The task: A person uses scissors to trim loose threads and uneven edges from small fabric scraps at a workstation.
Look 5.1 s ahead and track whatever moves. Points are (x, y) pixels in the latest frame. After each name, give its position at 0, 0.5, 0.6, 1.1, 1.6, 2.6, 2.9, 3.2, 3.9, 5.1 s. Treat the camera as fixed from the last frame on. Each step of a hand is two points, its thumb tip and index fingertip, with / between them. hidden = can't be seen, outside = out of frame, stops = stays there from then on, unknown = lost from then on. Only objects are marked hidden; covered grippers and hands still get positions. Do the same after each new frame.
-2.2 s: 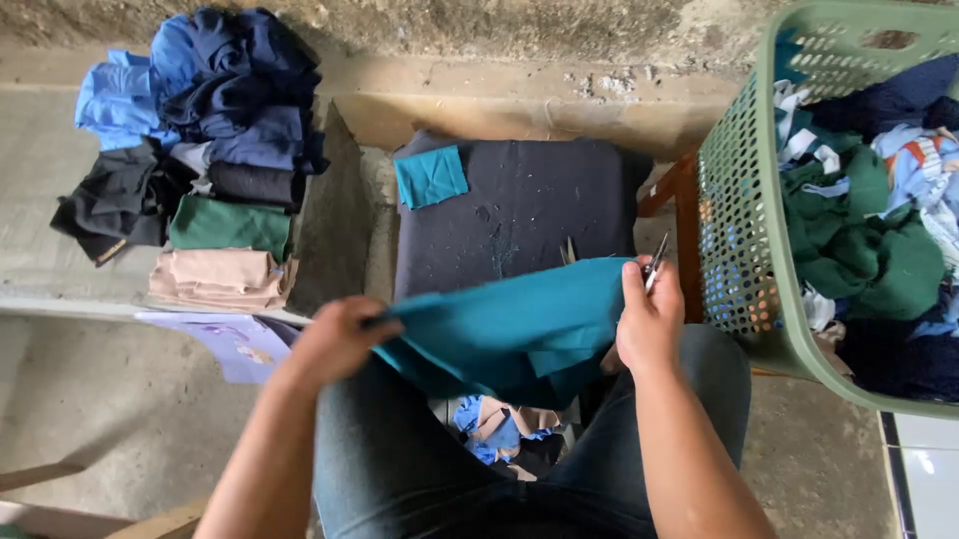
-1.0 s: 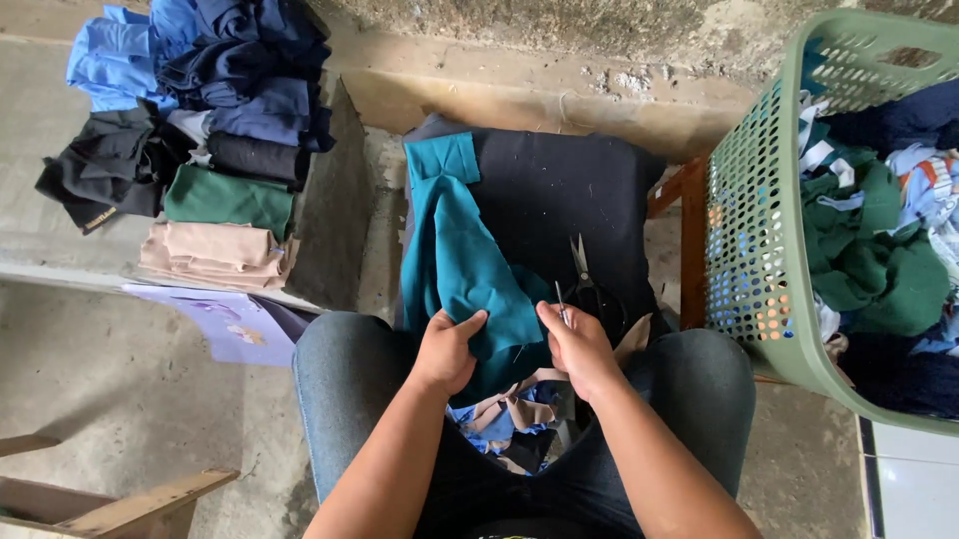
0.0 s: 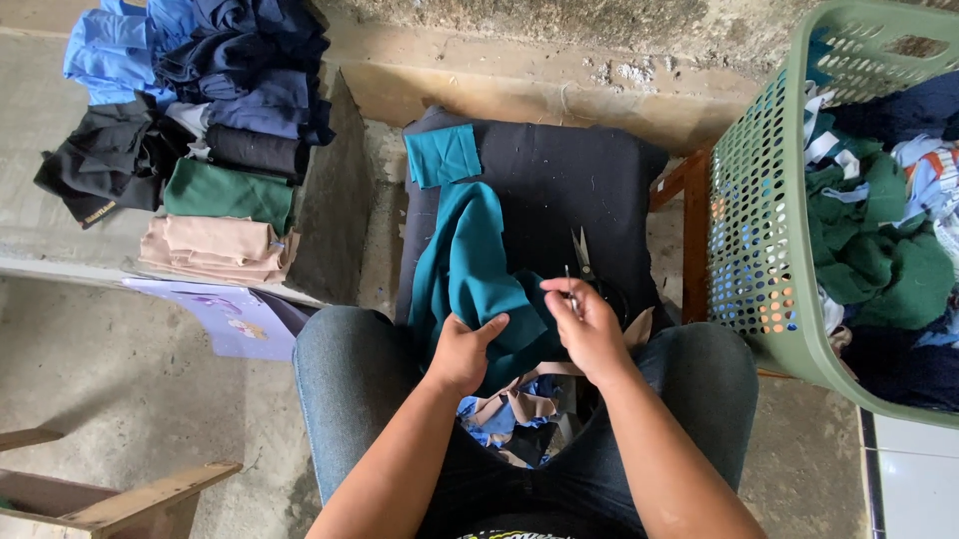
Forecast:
small thread snips: (571, 295) (565, 331) (552, 330) (545, 335) (543, 337) (544, 328) (543, 331) (547, 339) stops
left hand: (513, 311)/(493, 294) (527, 306)/(467, 267) (516, 311)/(462, 270) (506, 317)/(465, 273) (513, 321)/(470, 271) (525, 323)/(477, 272) (527, 325)/(477, 272) (538, 331)/(485, 274) stops
right hand: (553, 298)/(545, 288) (569, 330)/(548, 342) (558, 336)/(538, 344) (551, 339)/(529, 346) (549, 334)/(531, 347) (547, 331)/(533, 346) (547, 330)/(532, 347) (546, 318)/(538, 354) (548, 320)/(538, 350) (550, 326)/(536, 346)

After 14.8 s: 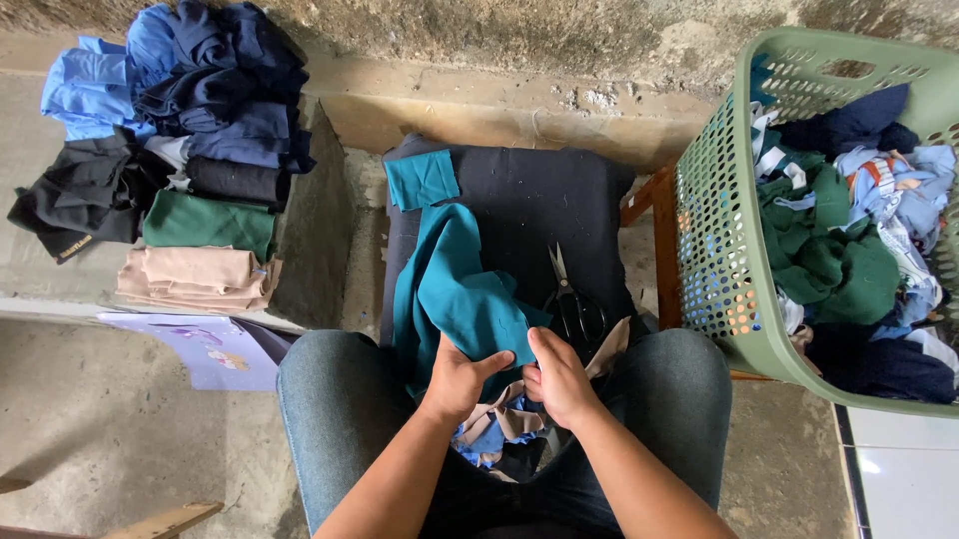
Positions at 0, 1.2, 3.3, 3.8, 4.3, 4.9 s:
small thread snips: (533, 352) (553, 336) hidden hidden (515, 354) (509, 347)
left hand: (525, 356)/(478, 300) (530, 375)/(530, 346) (478, 321)/(484, 325) (480, 325)/(486, 332) (487, 327)/(490, 333) (492, 333)/(496, 341)
right hand: (530, 326)/(529, 356) (534, 352)/(535, 352) unknown

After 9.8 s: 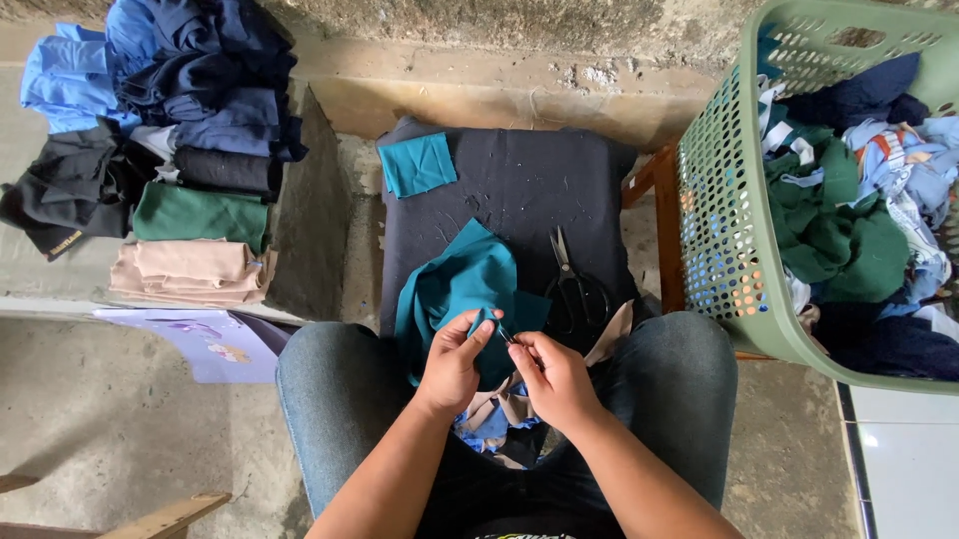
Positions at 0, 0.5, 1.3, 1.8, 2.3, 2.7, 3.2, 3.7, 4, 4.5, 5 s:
large teal fabric piece: (466, 298) (466, 297) (468, 300) (466, 299) (468, 300) (468, 299) (458, 317) (437, 314) (453, 311) (458, 290) (457, 291)
small thread snips: (509, 337) (517, 339) (517, 340) (518, 338) (522, 337) (541, 311) (564, 322) (479, 304) (518, 279) (530, 296) (548, 300)
left hand: (486, 320)/(492, 313) (494, 322)/(497, 319) (498, 322)/(499, 328) (496, 323)/(498, 326) (505, 326)/(506, 333) (487, 313)/(485, 317) (343, 284)/(340, 279) (345, 287)/(342, 275) (393, 305)/(331, 255) (462, 299)/(452, 306) (460, 297)/(463, 312)
right hand: (508, 350)/(509, 345) (511, 344)/(508, 340) (506, 340)/(506, 338) (511, 343)/(509, 341) (512, 339)/(510, 337) (536, 323)/(536, 318) (535, 329)/(546, 313) (477, 324)/(460, 282) (500, 300)/(510, 290) (503, 305)/(507, 302) (522, 307)/(523, 310)

